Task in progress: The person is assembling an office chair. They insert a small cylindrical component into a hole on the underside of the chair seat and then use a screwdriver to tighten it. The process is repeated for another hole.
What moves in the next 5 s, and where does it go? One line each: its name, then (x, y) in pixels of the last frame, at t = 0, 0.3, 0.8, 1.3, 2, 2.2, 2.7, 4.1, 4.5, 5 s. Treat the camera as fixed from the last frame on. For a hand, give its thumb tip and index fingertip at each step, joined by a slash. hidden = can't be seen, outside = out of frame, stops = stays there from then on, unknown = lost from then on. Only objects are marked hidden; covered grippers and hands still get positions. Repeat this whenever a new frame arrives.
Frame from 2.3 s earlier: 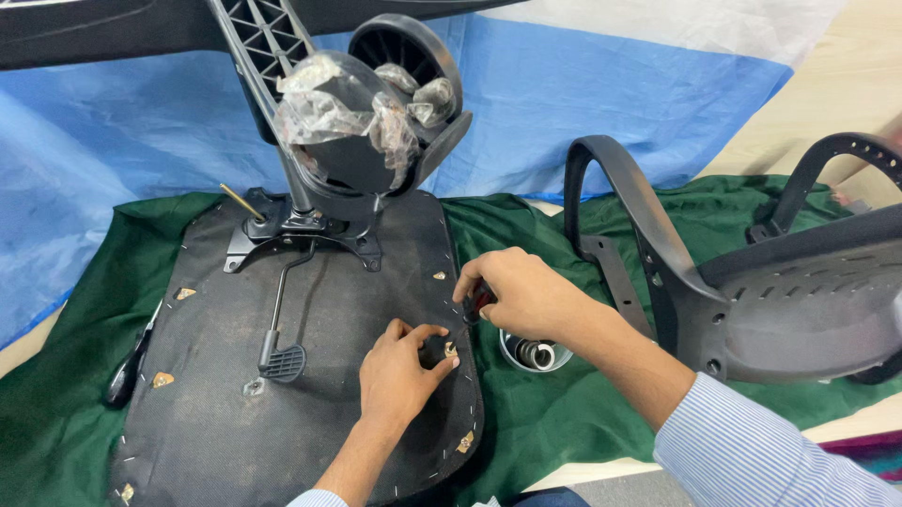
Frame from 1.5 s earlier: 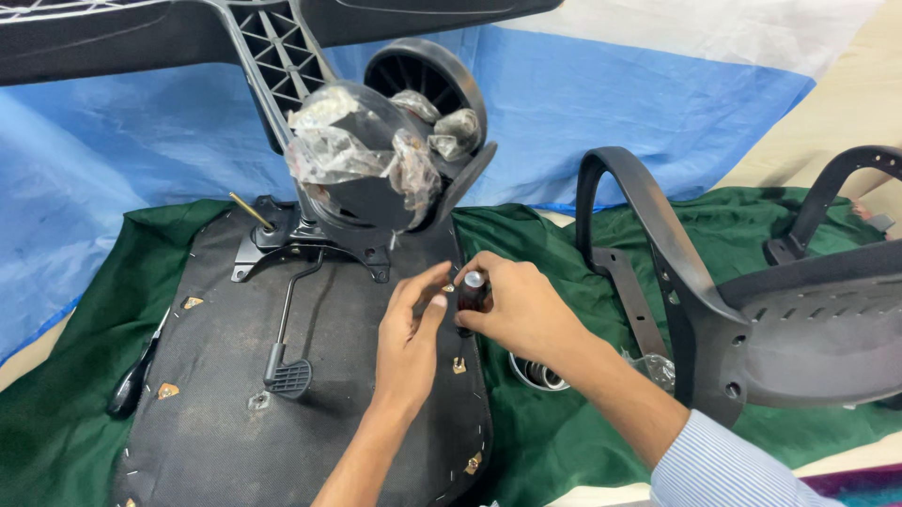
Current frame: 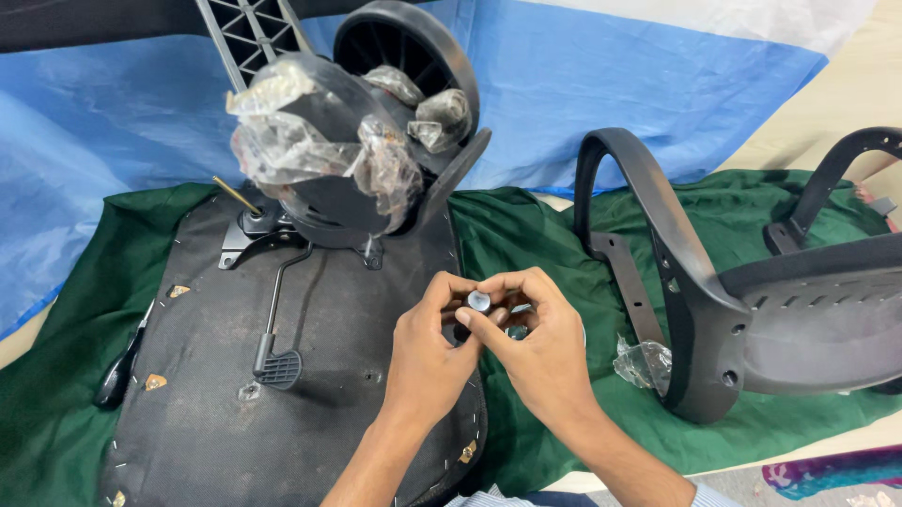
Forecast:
red and black screwdriver: (472, 310) (471, 306) (478, 310) (471, 314) (469, 313) (467, 311) (459, 311) (468, 322) (492, 319) (501, 317)
left hand: (497, 312)/(479, 295) (479, 317)/(481, 278) (484, 319)/(472, 297) (480, 320)/(469, 296) (475, 331)/(463, 303) (473, 328)/(451, 301) (475, 323)/(443, 301) (490, 331)/(464, 309) (500, 330)/(488, 302) (510, 325)/(501, 303)
right hand: (464, 314)/(482, 292) (467, 314)/(470, 284) (469, 312)/(469, 288) (465, 317)/(467, 289) (462, 313)/(460, 296) (453, 312)/(461, 298) (452, 317)/(451, 288) (477, 314)/(458, 300) (521, 308)/(502, 315) (530, 303)/(517, 317)

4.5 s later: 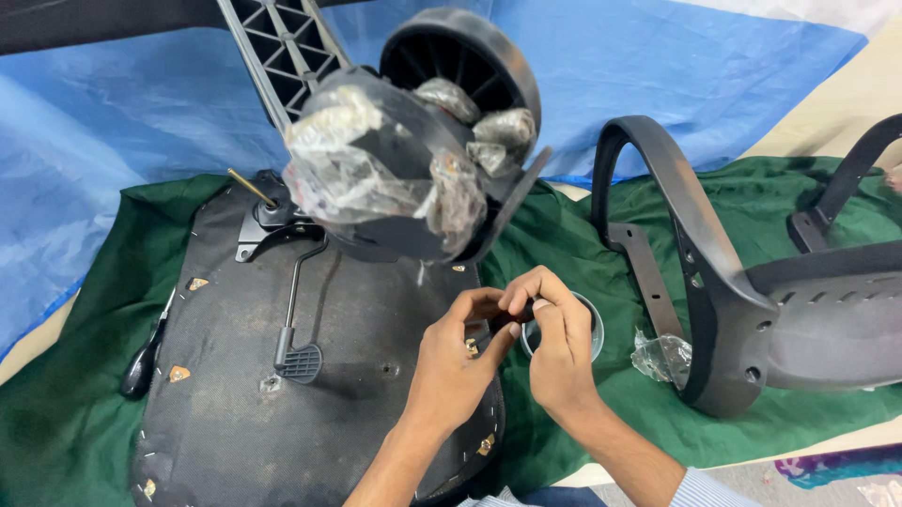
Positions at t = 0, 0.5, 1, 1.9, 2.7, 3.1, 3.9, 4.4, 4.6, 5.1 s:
red and black screwdriver: (509, 317) (518, 314) (514, 314) (491, 293) (505, 302) (489, 303) (483, 293) (483, 278) (483, 281) (490, 306)
left hand: (517, 328)/(505, 299) (527, 323)/(518, 300) (519, 328)/(513, 303) (490, 328)/(486, 308) (477, 344)/(475, 333) (478, 345)/(472, 335) (469, 341)/(466, 329) (470, 354)/(471, 343) (472, 356)/(471, 347) (472, 349)/(465, 338)
right hand: (539, 306)/(520, 313) (548, 301)/(534, 314) (516, 297)/(518, 289) (482, 302)/(478, 281) (502, 292)/(513, 276) (496, 315)/(472, 278) (473, 297)/(474, 281) (469, 287)/(468, 265) (472, 292)/(466, 270) (507, 316)/(474, 310)

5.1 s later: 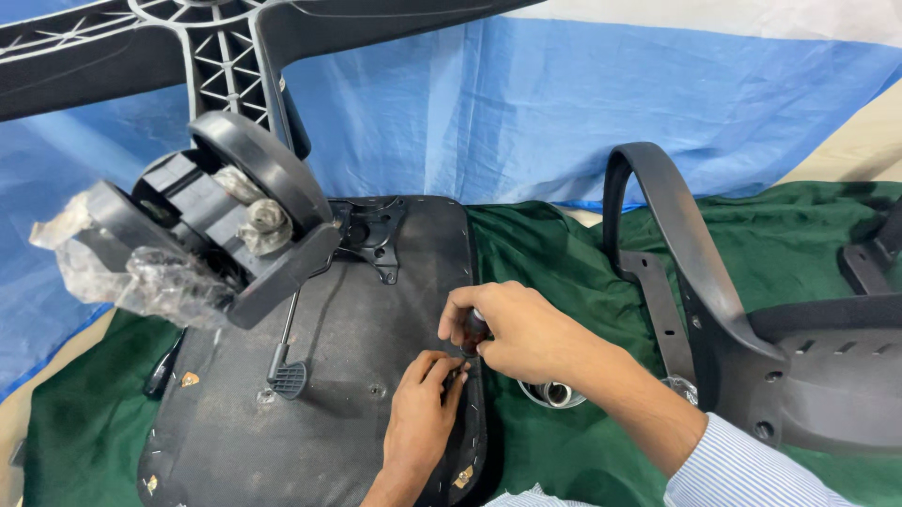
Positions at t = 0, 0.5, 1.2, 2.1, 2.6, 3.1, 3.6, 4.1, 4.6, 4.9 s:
red and black screwdriver: (472, 335) (477, 327) (489, 338) (495, 345) (522, 332) (512, 433) outside (458, 430) (511, 340) (506, 316)
small black plastic component: (451, 377) (449, 380) (447, 365) (447, 367) (431, 365) (432, 364) (433, 366) (430, 361) (441, 370) (446, 351)
left hand: (466, 373)/(462, 362) (464, 369)/(461, 357) (457, 376)/(463, 348) (463, 375)/(459, 350) (466, 360)/(467, 349) (460, 364)/(461, 354) (456, 364)/(459, 357) (452, 350)/(463, 353) (451, 344)/(473, 348) (464, 360)/(449, 321)
right hand: (488, 346)/(456, 337) (468, 322)/(479, 294) (482, 349)/(478, 325) (498, 355)/(500, 324) (546, 323)/(547, 307) (535, 411)/(527, 392) (486, 498)/(480, 451) (494, 404)/(484, 371) (538, 340)/(542, 318) (523, 325)/(527, 304)

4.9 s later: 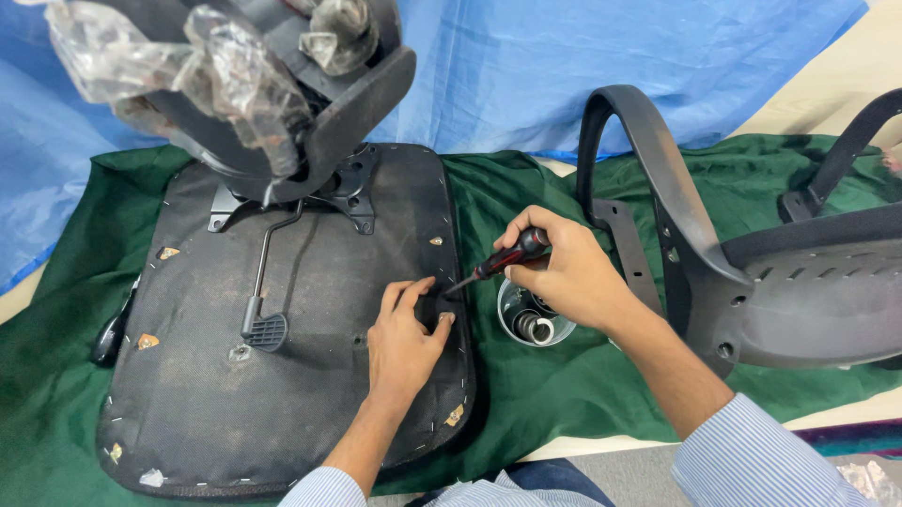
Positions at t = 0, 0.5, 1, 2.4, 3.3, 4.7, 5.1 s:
red and black screwdriver: (495, 265) (487, 284) (484, 280) (452, 278) (460, 269) stops
small black plastic component: (430, 308) (427, 323) (432, 327) hidden hidden hidden hidden
left hand: (448, 316)/(431, 278) (455, 322)/(452, 309) (455, 326)/(450, 313) (431, 287)/(440, 245) (459, 271)/(461, 244) (457, 275)/(454, 245) (455, 273)/(452, 255)
right hand: (512, 273)/(516, 251) (509, 294)/(505, 272) (465, 284)/(473, 261) (460, 278)/(453, 242) (474, 271)/(471, 248) (479, 268)/(473, 249) (477, 262)/(467, 245)

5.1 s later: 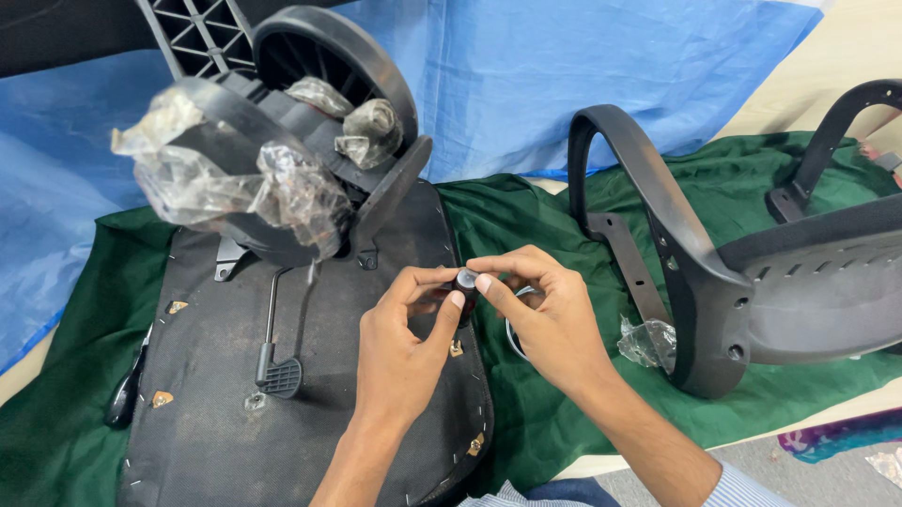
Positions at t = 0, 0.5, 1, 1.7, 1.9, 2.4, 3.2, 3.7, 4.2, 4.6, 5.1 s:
left hand: (460, 295)/(455, 277) (478, 306)/(459, 294) (467, 314)/(463, 272) (477, 307)/(455, 282) (481, 309)/(452, 290) (482, 313)/(458, 282) (460, 314)/(451, 284) (452, 312)/(445, 284) (457, 309)/(449, 277) (461, 311)/(451, 275) (467, 316)/(450, 286)
right hand: (480, 282)/(468, 266) (472, 291)/(472, 275) (464, 300)/(470, 282) (472, 301)/(471, 274) (467, 304)/(471, 273) (471, 303)/(464, 278) (466, 305)/(462, 286) (460, 304)/(453, 282) (466, 299)/(459, 282) (470, 296)/(457, 280) (460, 307)/(461, 286)

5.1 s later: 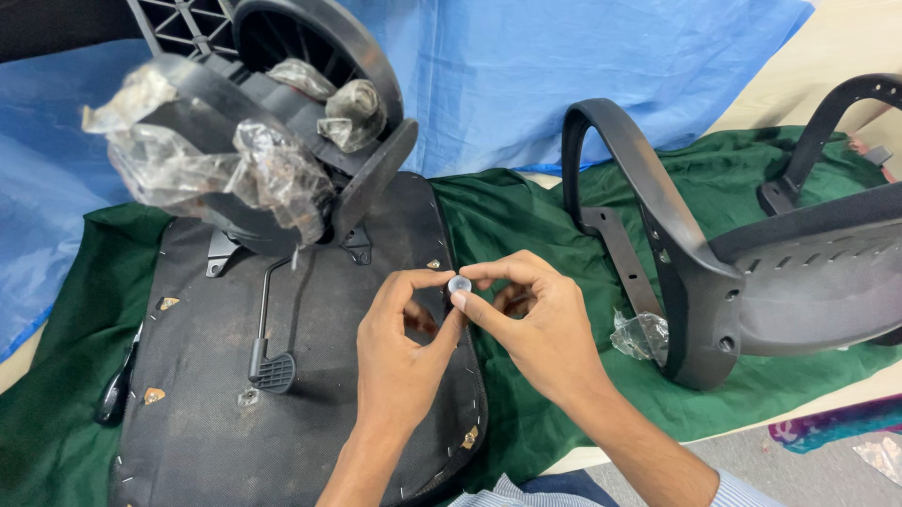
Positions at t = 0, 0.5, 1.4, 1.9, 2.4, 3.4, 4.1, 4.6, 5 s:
red and black screwdriver: (455, 294) (460, 292) (459, 296) (452, 298) (456, 298) (464, 307) (463, 309) (462, 307) (472, 310)
left hand: (466, 308)/(449, 278) (461, 297)/(453, 277) (469, 311)/(451, 279) (450, 313)/(444, 274) (462, 308)/(453, 278) (478, 306)/(447, 305) (481, 309)/(445, 308) (478, 311)/(442, 307) (493, 312)/(453, 307)
right hand: (459, 299)/(460, 278) (471, 294)/(459, 270) (463, 294)/(464, 265) (465, 298)/(454, 278) (472, 295)/(468, 278) (463, 312)/(456, 289) (464, 311)/(462, 293) (462, 311)/(470, 295) (477, 308)/(486, 295)

